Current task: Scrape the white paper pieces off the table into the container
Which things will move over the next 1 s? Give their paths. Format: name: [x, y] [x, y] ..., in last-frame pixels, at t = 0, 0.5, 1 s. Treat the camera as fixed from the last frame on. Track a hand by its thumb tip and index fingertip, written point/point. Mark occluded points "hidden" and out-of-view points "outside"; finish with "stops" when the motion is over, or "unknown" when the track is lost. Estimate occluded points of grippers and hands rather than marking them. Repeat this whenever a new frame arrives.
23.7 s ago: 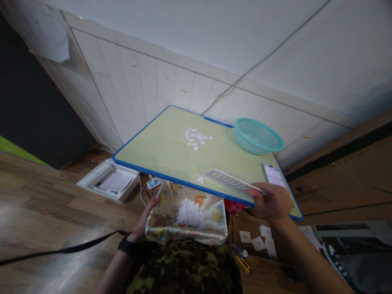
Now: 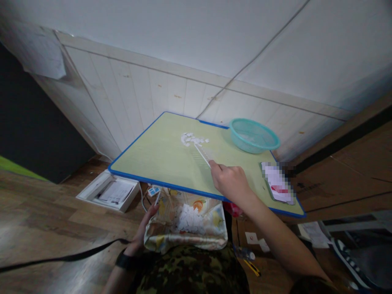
white slotted plastic scraper: [203, 155] [233, 142] [226, 147]
right hand: [217, 171]/[211, 163] [240, 146]/[239, 141] [234, 155]/[231, 152]

